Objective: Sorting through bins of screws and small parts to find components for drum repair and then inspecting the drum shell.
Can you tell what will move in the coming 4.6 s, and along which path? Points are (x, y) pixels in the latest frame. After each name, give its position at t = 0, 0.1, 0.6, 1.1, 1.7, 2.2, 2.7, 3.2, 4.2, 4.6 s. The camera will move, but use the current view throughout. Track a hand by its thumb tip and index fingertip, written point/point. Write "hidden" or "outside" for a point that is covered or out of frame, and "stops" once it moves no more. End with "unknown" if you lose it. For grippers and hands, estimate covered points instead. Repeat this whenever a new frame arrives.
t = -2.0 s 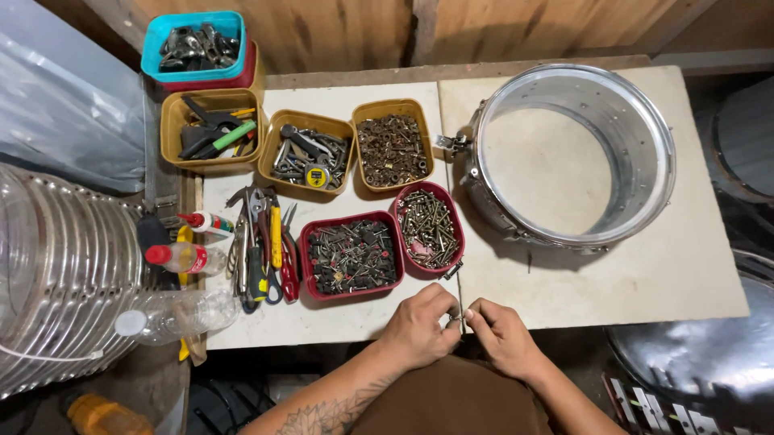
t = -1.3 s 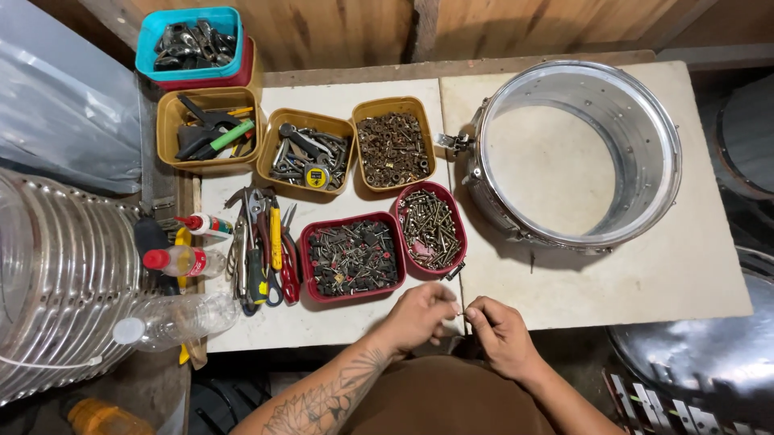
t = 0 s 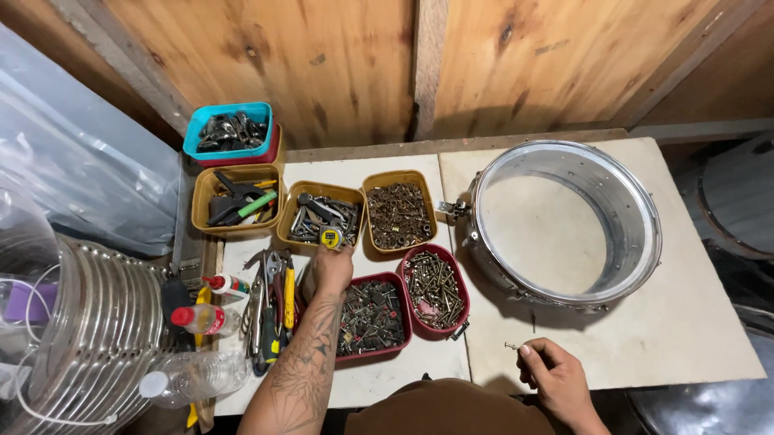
long metal screw: (513, 347) (514, 347) (516, 345) (520, 347) (476, 338) (467, 363) (460, 365) stops
small metal lug nut: hidden hidden hidden hidden (470, 336) (461, 363) (448, 363) (453, 370) stops
left hand: (350, 246)/(319, 245) (352, 246)/(323, 242) (387, 259)/(382, 256) (398, 243)/(392, 255) (476, 339)/(472, 338) (458, 364)/(462, 365) (459, 369)/(458, 362) (465, 374)/(463, 367) (469, 373)/(464, 369) (463, 374)/(462, 367)
right hand: (523, 348)/(521, 361) (525, 348)/(523, 361) (527, 347)/(524, 358) (527, 351)/(526, 356) (480, 341)/(482, 339) (472, 363)/(472, 371) (474, 363)/(472, 369) (474, 359)/(480, 385) (475, 355)/(484, 385) (477, 356)/(474, 376)

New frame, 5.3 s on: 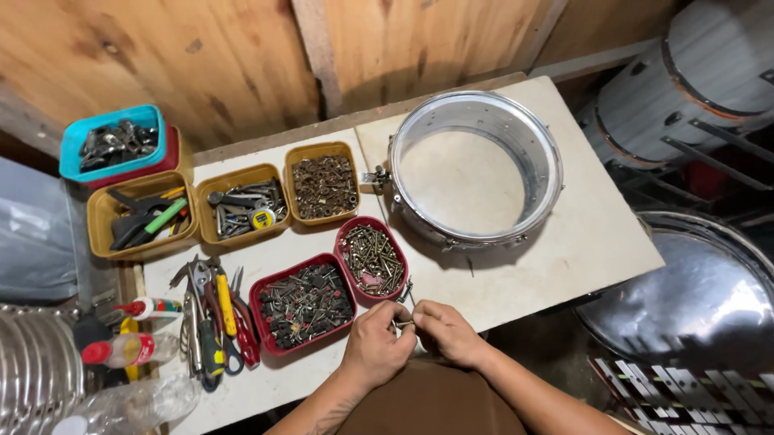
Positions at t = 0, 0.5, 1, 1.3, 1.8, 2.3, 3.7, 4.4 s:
long metal screw: (404, 323) (408, 319) (427, 330) (420, 333) (420, 330) (417, 329) (410, 339) (409, 339)
small metal lug nut: (395, 324) (398, 322) (406, 330) (411, 335) (413, 333) (410, 332) (402, 342) (400, 341)
left hand: (408, 326)/(407, 319) (411, 323)/(412, 316) (403, 335)/(399, 329) (418, 337)/(420, 328) (410, 336)/(396, 346) (408, 333)/(394, 344) (410, 343)/(398, 348) (410, 343)/(402, 340)
right hand: (416, 318)/(422, 327) (415, 310)/(426, 332) (432, 325)/(432, 334) (428, 325)/(435, 343) (437, 314)/(419, 319) (433, 303)/(419, 320) (415, 332)/(421, 346) (414, 330)/(421, 345)

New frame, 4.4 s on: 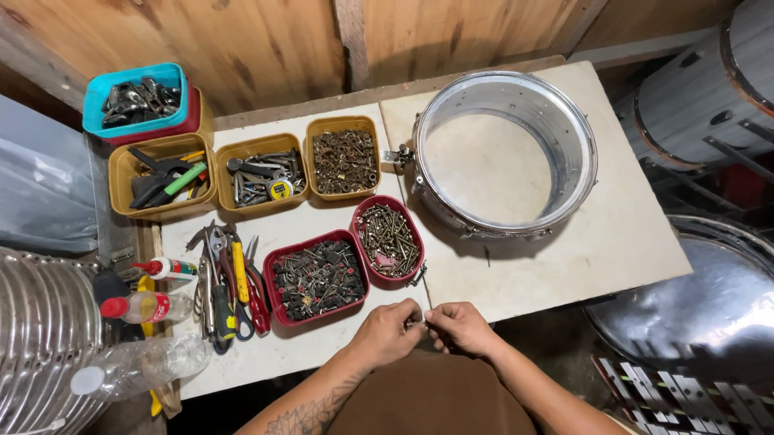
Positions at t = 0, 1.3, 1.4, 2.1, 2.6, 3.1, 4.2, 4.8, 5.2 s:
left hand: (421, 325)/(413, 322) (390, 310)/(393, 311) (384, 299)/(390, 293) (316, 311)/(322, 302) (305, 325)/(312, 317) (303, 331)/(310, 322) (304, 333)/(310, 323) stops
right hand: (425, 313)/(432, 328) (464, 292)/(463, 292) (468, 287)/(465, 290) (384, 258)/(387, 262) (373, 248)/(371, 245) (383, 246)/(390, 246) (386, 245)/(386, 250) (394, 242)/(396, 245) (387, 246)/(386, 248)

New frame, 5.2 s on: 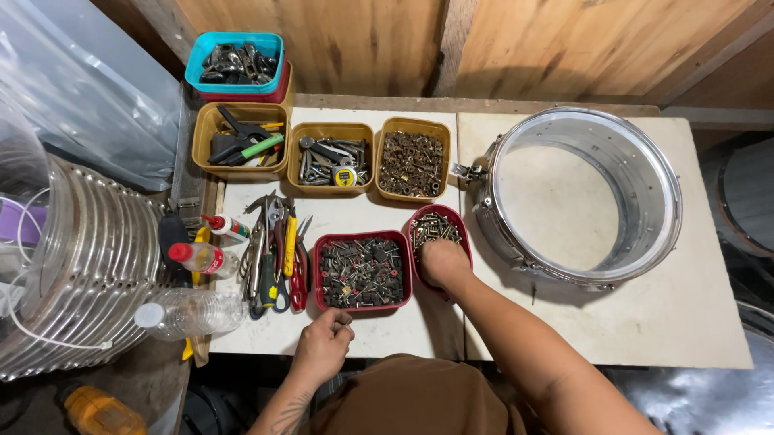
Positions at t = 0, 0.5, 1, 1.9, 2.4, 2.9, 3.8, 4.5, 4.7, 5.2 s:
left hand: (347, 331)/(352, 323) (371, 322)/(373, 316) (405, 320)/(407, 315) (378, 324)/(380, 321) (351, 341)/(352, 335) (362, 330)/(363, 325) (368, 321)/(368, 317) (374, 314)/(374, 311) (367, 320)/(368, 315) (371, 316)/(374, 310)
right hand: (435, 260)/(433, 261) (492, 304)/(478, 296) (514, 319)/(504, 292) (432, 268)/(434, 270) (436, 254)/(434, 254) (457, 260)/(456, 247) (445, 241)/(433, 232) (449, 257)/(433, 260) (442, 262)/(426, 249) (450, 272)/(437, 278)

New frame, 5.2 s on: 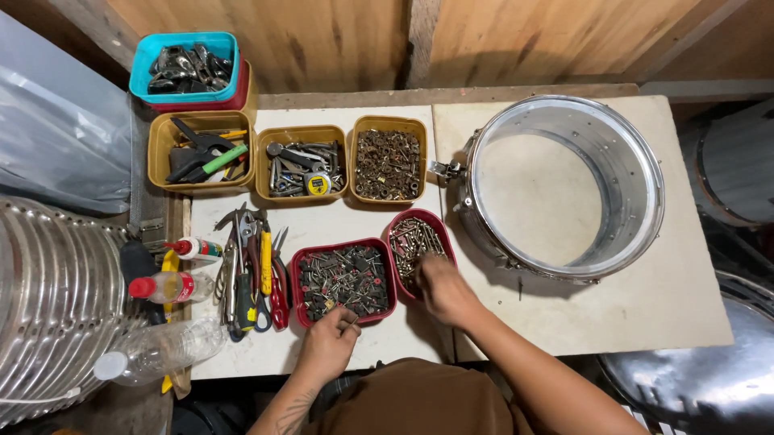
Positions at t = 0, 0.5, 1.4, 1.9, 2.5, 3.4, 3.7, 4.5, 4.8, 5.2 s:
brass-colored screw: hidden hidden (453, 329) (465, 348) hidden hidden hidden hidden hidden hidden
left hand: (355, 329)/(358, 322) (347, 337)/(350, 330) (454, 336)/(447, 333) (449, 319)/(449, 321) (408, 258)/(440, 239) (425, 272)/(439, 246) (419, 286)/(430, 261) (378, 332)/(390, 302) (313, 338)/(346, 318) (410, 290)/(417, 277)
right hand: (434, 276)/(420, 284) (416, 298)/(409, 294) (455, 323)/(455, 327) (465, 333)/(464, 335) (466, 345)/(465, 337) (493, 308)/(485, 292) (458, 323)/(437, 304) (465, 324)/(440, 296) (479, 303)/(468, 292) (457, 305)/(454, 285)

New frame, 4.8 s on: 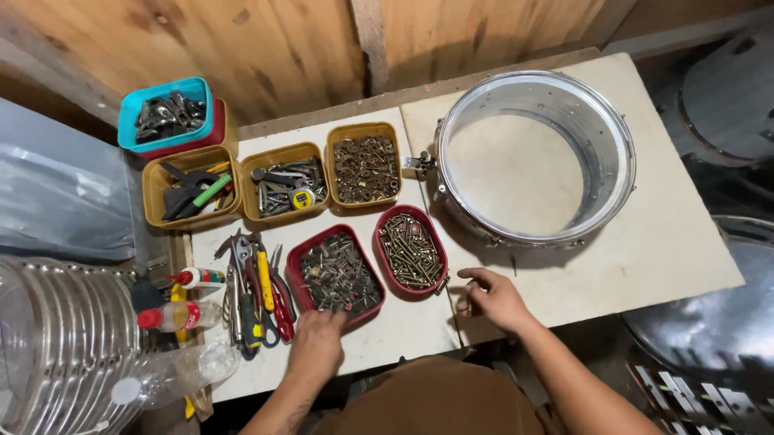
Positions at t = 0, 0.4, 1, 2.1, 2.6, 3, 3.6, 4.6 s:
red oval bin of long screws: (410, 250) (410, 250) (397, 267) stops
left hand: (314, 343)/(344, 320) (401, 283)/(406, 269) (393, 287)/(395, 276) (395, 280)/(398, 271) (406, 264)/(402, 262) (402, 272)/(408, 271) (407, 270)/(407, 269) (399, 261)/(406, 275)
right hand: (470, 284)/(458, 276) (449, 290)/(443, 271) (445, 291)/(440, 283) (437, 292)/(435, 281) (444, 299)/(439, 287) (453, 314)/(443, 296) (451, 329)/(437, 303) (493, 342)/(487, 320)

